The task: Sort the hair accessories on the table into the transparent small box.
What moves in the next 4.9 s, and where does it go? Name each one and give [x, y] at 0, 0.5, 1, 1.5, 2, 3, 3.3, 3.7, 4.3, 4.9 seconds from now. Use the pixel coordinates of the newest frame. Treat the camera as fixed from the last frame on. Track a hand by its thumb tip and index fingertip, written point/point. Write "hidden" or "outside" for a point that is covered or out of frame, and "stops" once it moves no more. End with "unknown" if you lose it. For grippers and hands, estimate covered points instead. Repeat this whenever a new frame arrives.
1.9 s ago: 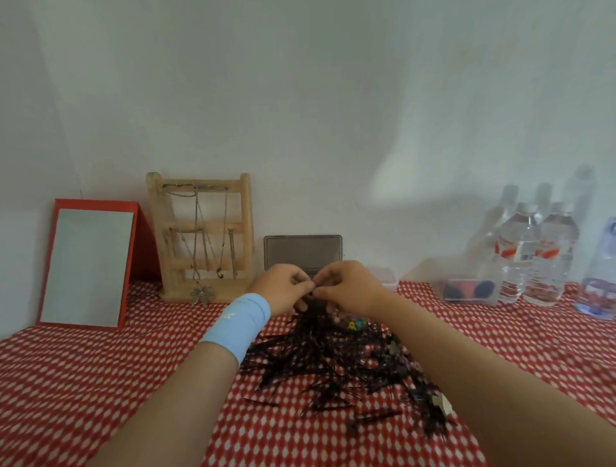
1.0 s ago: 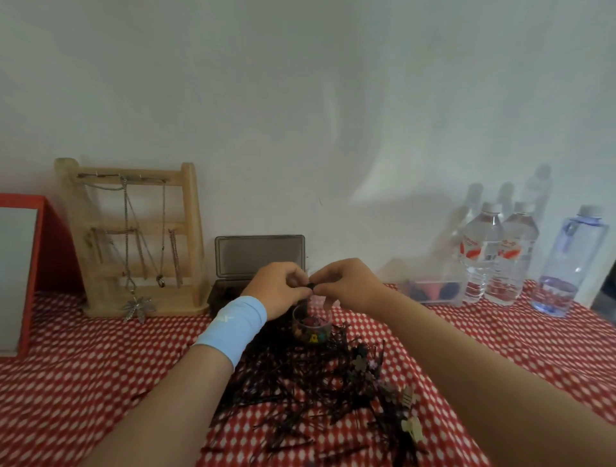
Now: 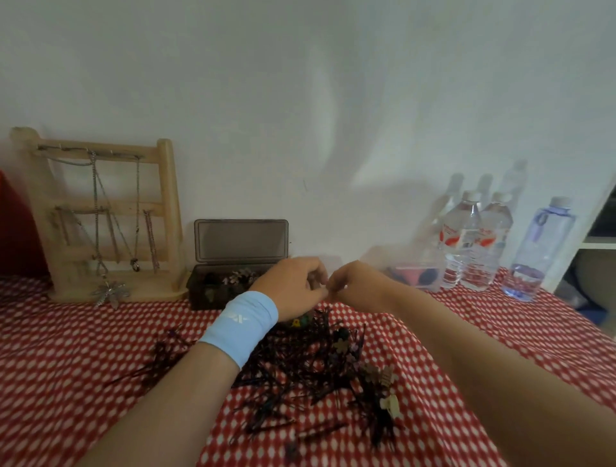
left hand: [325, 289]/[326, 285] [350, 347]/[351, 339] [371, 351]/[371, 347] [374, 368]/[376, 354] [348, 351]/[356, 337] [252, 274]/[258, 255] [299, 308]/[303, 308] [309, 446]/[313, 430] [335, 343]/[342, 343] [354, 371]/[353, 367]
right hand: [334, 294]/[324, 298] [369, 330]/[356, 316] [382, 364]/[374, 357] [401, 352]/[390, 350] [364, 377]/[368, 360] [272, 267]/[265, 260] [317, 289]/[304, 295] [336, 354]/[315, 358] [347, 321]/[350, 334] [363, 353]/[354, 348]

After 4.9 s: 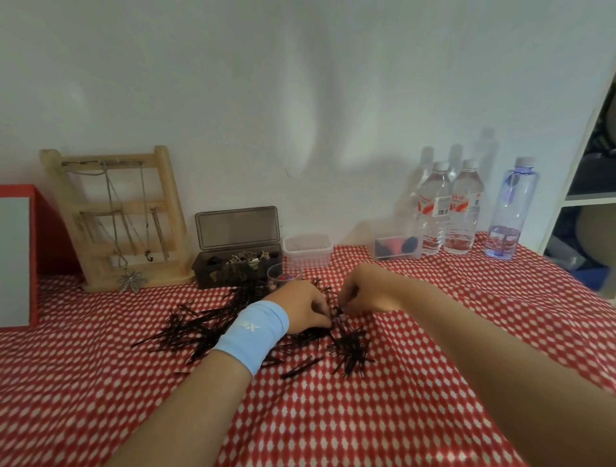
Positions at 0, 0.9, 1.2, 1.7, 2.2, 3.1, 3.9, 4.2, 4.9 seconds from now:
small round clear tub of colorful clips: [281, 277] [281, 277] [281, 277] [281, 277] [281, 277] [281, 277] [283, 284] [286, 282] [236, 258]
left hand: [332, 321]/[332, 319] [290, 268]/[289, 261] [296, 272]/[296, 269] [315, 311]/[320, 307] [330, 312]/[335, 306] [314, 274]/[316, 270] [294, 275]/[285, 253] [292, 283]/[285, 252] [238, 267]/[231, 235]
right hand: [342, 308]/[335, 305] [290, 265]/[286, 261] [307, 266]/[304, 262] [325, 306]/[319, 304] [336, 308]/[326, 304] [336, 265]/[335, 261] [316, 288]/[313, 285] [283, 258]/[282, 257] [240, 272]/[235, 250]

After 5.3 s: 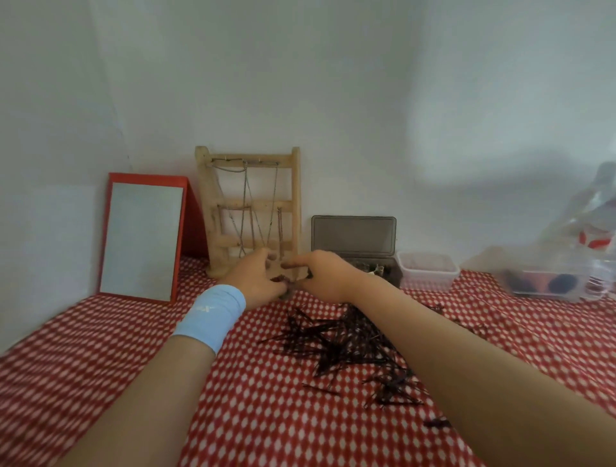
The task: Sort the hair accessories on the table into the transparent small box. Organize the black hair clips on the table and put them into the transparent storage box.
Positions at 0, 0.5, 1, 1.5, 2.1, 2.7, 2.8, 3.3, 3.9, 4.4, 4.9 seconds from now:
small round clear tub of colorful clips: [287, 281] [267, 296] stops
small black hair accessory: hidden hidden [377, 316] [393, 292] [381, 283] hidden hidden hidden hidden hidden hidden
left hand: [291, 282]/[277, 254] [327, 302]/[327, 291] [373, 315]/[366, 290] [384, 299]/[392, 282] [379, 276]/[383, 273] [353, 272]/[364, 279] [350, 291]/[357, 290] [360, 302]/[371, 299] [359, 292]/[356, 282] [383, 266]/[387, 268] [415, 268]/[418, 253]
right hand: [288, 283]/[281, 264] [364, 307]/[344, 303] [389, 323]/[375, 319] [396, 318]/[400, 301] [386, 295]/[386, 268] [402, 284]/[383, 289] [403, 293]/[381, 290] [420, 301]/[388, 300] [426, 292]/[396, 284] [444, 266]/[425, 254] [427, 270]/[427, 257]

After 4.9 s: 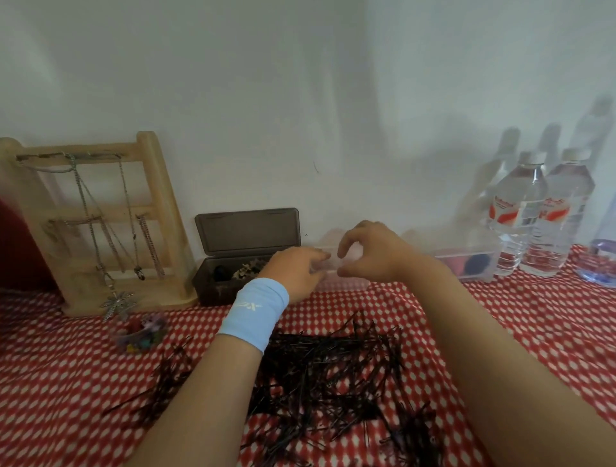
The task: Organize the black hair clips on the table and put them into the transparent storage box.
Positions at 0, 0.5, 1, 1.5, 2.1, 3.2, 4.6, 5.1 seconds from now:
pinkish transparent hinged box: [339, 271] [347, 270] [338, 269] [323, 234] [311, 237] [337, 261] [337, 283] [337, 283]
round clear lid: [343, 250] [384, 280] [391, 286] [398, 291] stops
left hand: [325, 269]/[329, 249] [337, 280]/[340, 251] [323, 270]/[334, 259] [322, 231]/[311, 195] [316, 228]/[306, 196] [336, 282]/[314, 261] [325, 256]/[330, 257] [358, 395]/[334, 324]
right hand: [336, 271]/[336, 256] [382, 295]/[376, 270] [341, 285]/[332, 254] [327, 234]/[332, 227] [326, 231]/[325, 218] [335, 258]/[348, 267] [349, 254]/[332, 262] [373, 343]/[331, 327]

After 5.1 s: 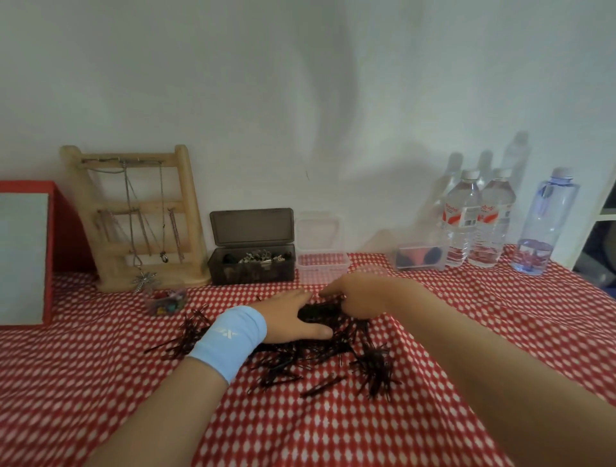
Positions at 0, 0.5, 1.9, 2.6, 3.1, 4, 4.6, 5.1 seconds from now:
bunch of black bobby pins: [322, 314] [322, 314] [356, 320] [321, 317] [312, 316] [301, 308] [296, 275] [298, 271]
left hand: [335, 333]/[320, 294] [342, 383]/[334, 375] [349, 340]/[353, 341] [319, 332]/[319, 304] [315, 337]/[310, 293] [293, 319]/[289, 297] [289, 271]/[289, 275] [290, 271]/[279, 263]
right hand: [348, 303]/[317, 296] [384, 395]/[349, 339] [374, 317]/[357, 305] [346, 319]/[317, 287] [329, 316]/[311, 307] [313, 310]/[301, 302] [300, 290]/[301, 297] [296, 281]/[298, 293]

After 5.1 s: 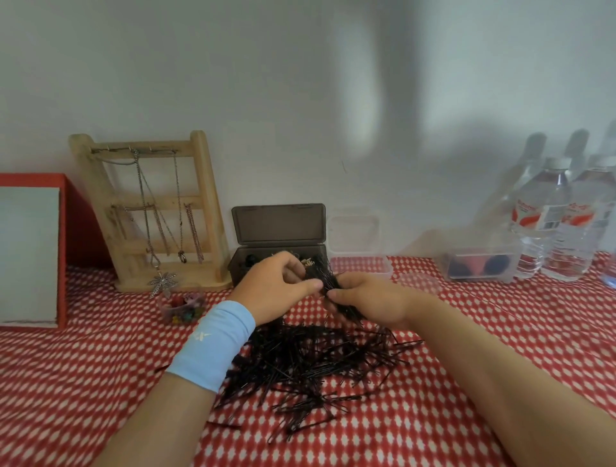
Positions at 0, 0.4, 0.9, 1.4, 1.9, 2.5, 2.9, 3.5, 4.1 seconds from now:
bunch of black bobby pins: [332, 288] [330, 290] [327, 298] [330, 289] [341, 288] [343, 290] [362, 254] [361, 250] [354, 252]
left hand: [322, 283]/[308, 273] [316, 278]/[319, 254] [328, 272]/[341, 261] [323, 263]/[329, 252] [324, 278]/[331, 251] [323, 264]/[343, 245] [330, 261]/[332, 249] [348, 287]/[349, 301] [324, 252]/[349, 285]
right hand: [328, 294]/[330, 308] [319, 304]/[336, 313] [317, 306]/[317, 326] [319, 292]/[328, 311] [328, 291]/[325, 296] [320, 283]/[321, 292] [350, 234]/[345, 238] [350, 233]/[345, 235] [342, 242]/[331, 246]

